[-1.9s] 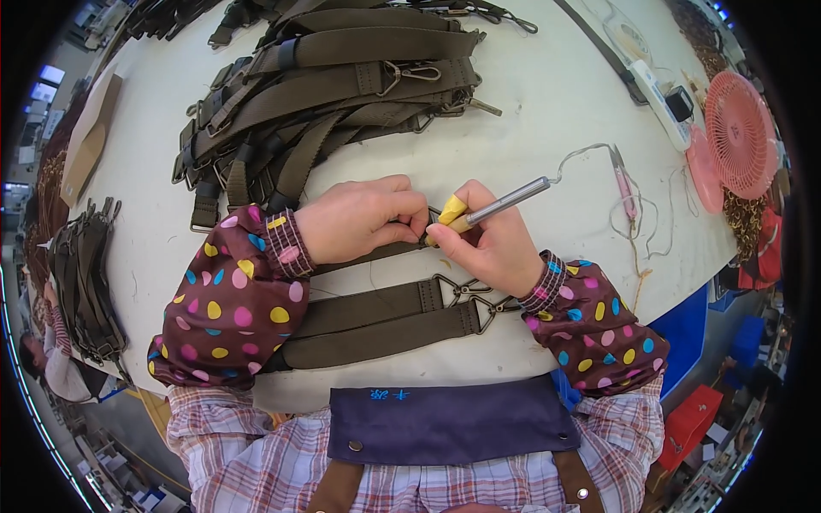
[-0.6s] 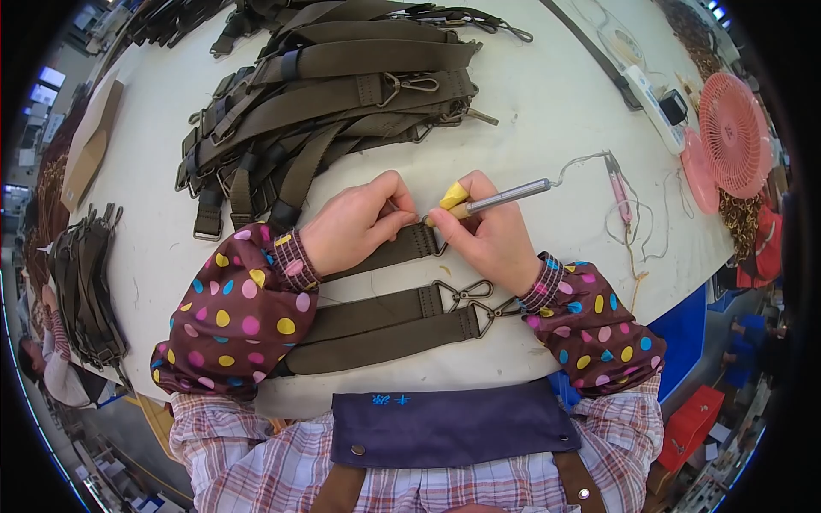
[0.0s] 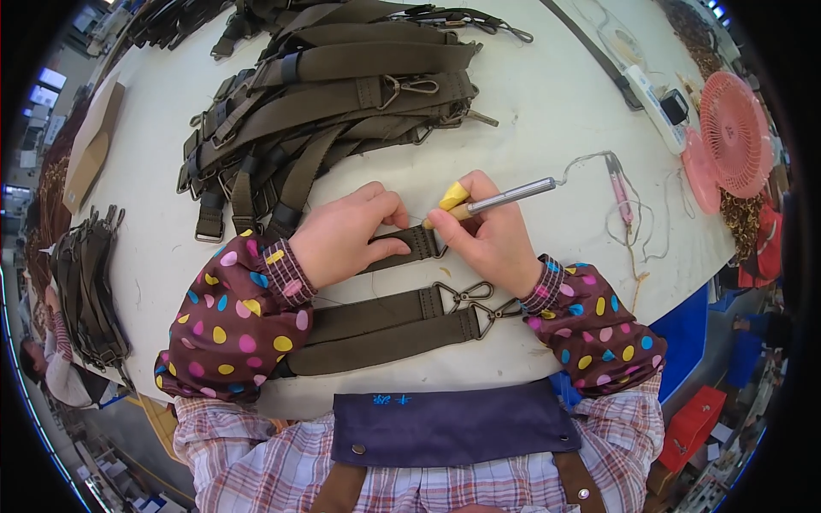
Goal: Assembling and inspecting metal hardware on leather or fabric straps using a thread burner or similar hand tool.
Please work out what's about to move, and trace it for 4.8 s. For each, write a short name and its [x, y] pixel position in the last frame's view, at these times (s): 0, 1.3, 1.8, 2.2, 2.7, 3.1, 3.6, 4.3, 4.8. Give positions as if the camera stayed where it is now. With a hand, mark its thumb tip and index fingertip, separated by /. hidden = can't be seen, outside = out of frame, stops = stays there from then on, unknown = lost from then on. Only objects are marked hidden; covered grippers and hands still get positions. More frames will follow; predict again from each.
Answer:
silver thread burner pen: [493, 201] [480, 199] [426, 220] [386, 206] [356, 200] [368, 188] [384, 169] [379, 192] [509, 223]
olive webbing strap with metal clasp: [372, 260] [366, 260] [344, 233] [306, 210] [308, 233] [318, 228] [318, 213] [302, 232] [366, 261]
left hand: [402, 239]/[394, 218] [397, 219]/[383, 211] [348, 247]/[337, 217] [296, 229]/[286, 210] [292, 259]/[287, 247] [306, 251]/[295, 239] [306, 224]/[294, 211] [295, 242]/[287, 229] [374, 271]/[375, 245]
right hand: [433, 216]/[453, 203] [426, 217]/[444, 206] [413, 228]/[409, 199] [382, 193]/[369, 175] [360, 184]/[340, 170] [370, 180]/[354, 163] [383, 149]/[375, 149] [385, 172]/[374, 156] [461, 216]/[454, 192]

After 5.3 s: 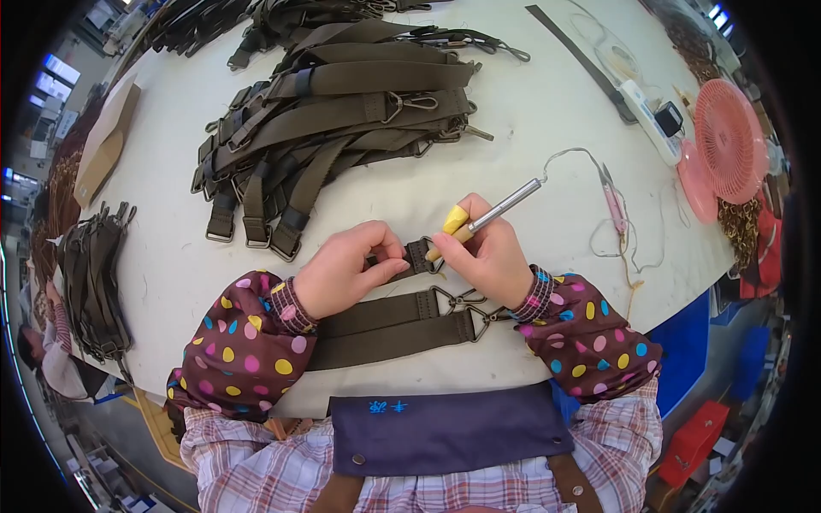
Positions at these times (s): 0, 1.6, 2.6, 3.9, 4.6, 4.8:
olive webbing strap with metal clasp: [369, 267] [375, 280] [365, 285] [368, 287] [359, 286] [358, 287]
left hand: [398, 268]/[389, 259] [412, 247]/[400, 241] [408, 234]/[397, 235] [410, 266]/[410, 260] [408, 254]/[404, 248] [401, 245]/[391, 242]
right hand: [434, 238]/[447, 230] [446, 226]/[462, 220] [430, 232]/[446, 223] [430, 257]/[449, 243] [429, 251]/[446, 238] [427, 238]/[444, 227]

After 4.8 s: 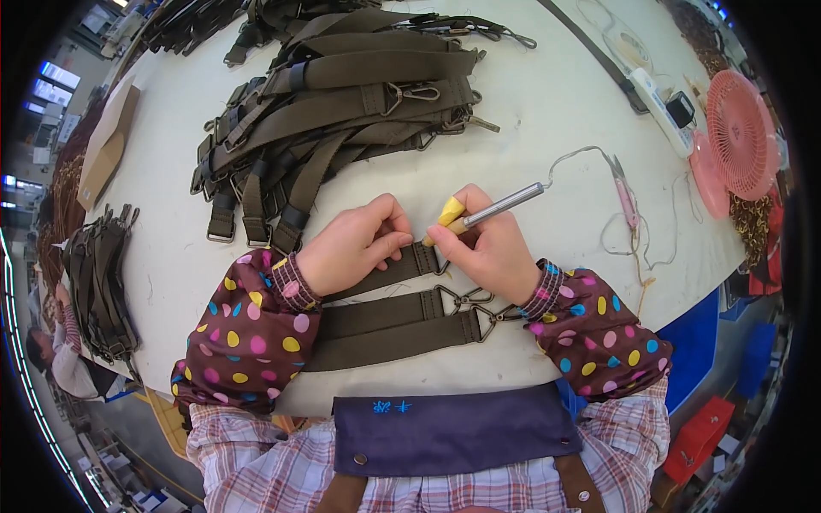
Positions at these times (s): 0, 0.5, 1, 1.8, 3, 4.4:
silver thread burner pen: [485, 213] [481, 214] [496, 223] [511, 302] [443, 223] [480, 215]
olive webbing strap with metal clasp: [366, 281] [364, 281] [367, 282] [348, 320] [367, 332] [367, 332]
olive webbing strap with metal clasp: [310, 109] [310, 109] [310, 109] [310, 109] [312, 242] [336, 254]
left hand: [407, 238]/[398, 235] [409, 235]/[398, 232] [411, 247]/[398, 235] [327, 318]/[306, 300] [309, 227]/[289, 247] [298, 281]/[295, 273]
right hand: [434, 230]/[451, 219] [431, 231]/[448, 219] [442, 232]/[457, 218] [488, 301]/[482, 282] [422, 237]/[424, 202] [455, 228]/[457, 192]

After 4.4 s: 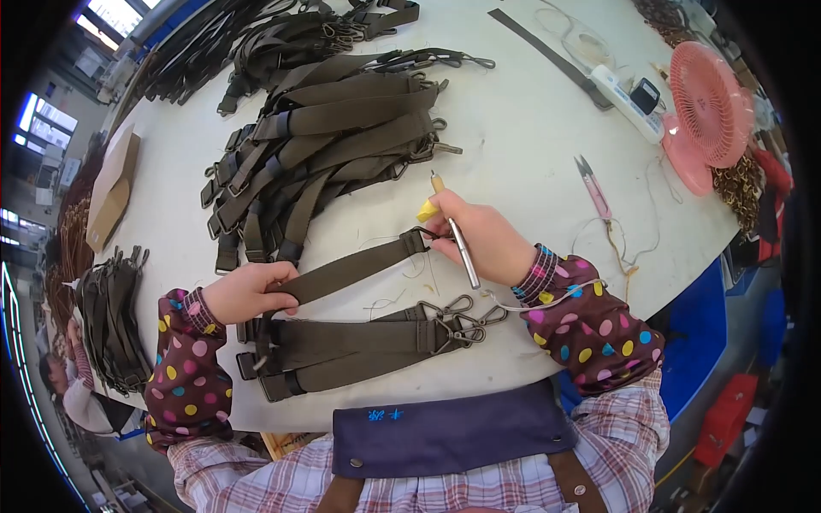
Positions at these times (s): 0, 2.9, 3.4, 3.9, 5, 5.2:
silver thread burner pen: [455, 231] [471, 229] [477, 220] [469, 230] [474, 219] [473, 222]
olive webbing strap with metal clasp: [327, 277] [365, 267] [347, 283] stops
left hand: [298, 306]/[296, 299] [403, 256]/[389, 251] [399, 273]/[402, 249] [400, 267]/[397, 256] stops
right hand: [434, 246]/[431, 212] [426, 249]/[441, 241] stops

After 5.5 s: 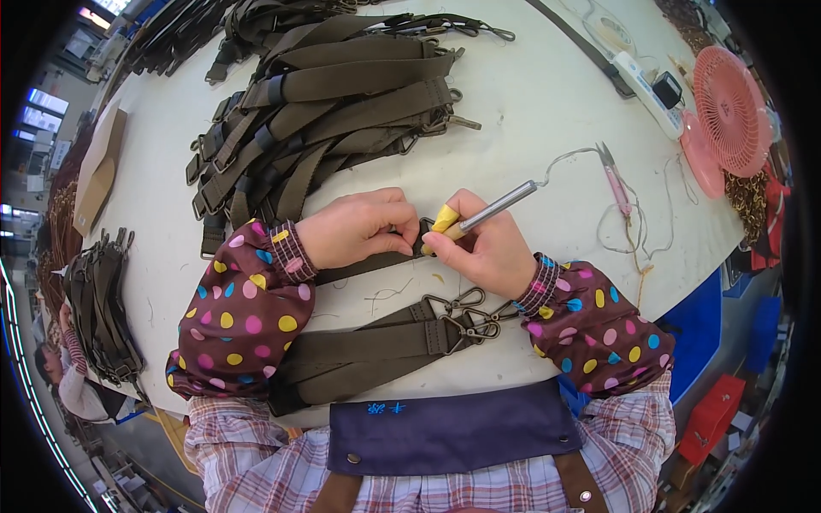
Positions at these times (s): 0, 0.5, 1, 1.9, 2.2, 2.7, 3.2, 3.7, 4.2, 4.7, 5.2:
silver thread burner pen: [481, 217] [478, 216] [489, 194] [478, 199] [485, 195] [475, 199] [471, 198] [488, 203] [498, 216] [390, 191] [328, 196]
olive webbing strap with metal clasp: [349, 269] [350, 267] [351, 265] [352, 267] [385, 248] [386, 260] [388, 258] [363, 252] [379, 252] [320, 255] [265, 219]
right hand: [428, 241]/[446, 227] [427, 241]/[446, 227] [432, 212]/[452, 204] [427, 215]/[448, 204] [429, 211]/[447, 202] [421, 217]/[440, 206] [422, 216]/[440, 206] [431, 213]/[448, 202] [434, 227]/[448, 211] [393, 187]/[381, 172] [348, 162]/[345, 155]

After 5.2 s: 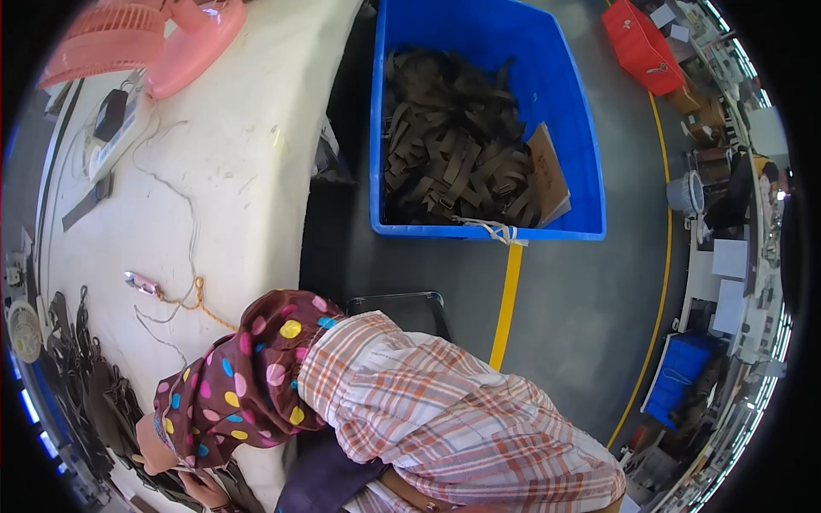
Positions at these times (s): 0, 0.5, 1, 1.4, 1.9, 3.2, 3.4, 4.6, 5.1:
silver thread burner pen: [167, 467] [144, 455] [143, 460] [146, 457] [144, 452] [162, 439] [164, 436] [156, 409] [168, 412]
olive webbing strap with metal clasp: [190, 477] hidden hidden hidden [182, 468] [198, 458] [200, 457] [201, 450] [200, 461]
left hand: [189, 464]/[190, 468] [186, 470]/[187, 472] [186, 473]/[187, 475] [186, 470]/[187, 473] [189, 465]/[188, 467] [194, 464]/[196, 467] [195, 463]/[199, 468] [208, 446]/[193, 444] [202, 451]/[199, 454]
right hand: [151, 454]/[150, 448] [125, 458]/[132, 444] [123, 451]/[133, 442] [128, 449]/[141, 442] [125, 443]/[140, 435] [163, 435]/[153, 433] [166, 433]/[156, 433] [172, 435]/[169, 424] [185, 438]/[178, 424]

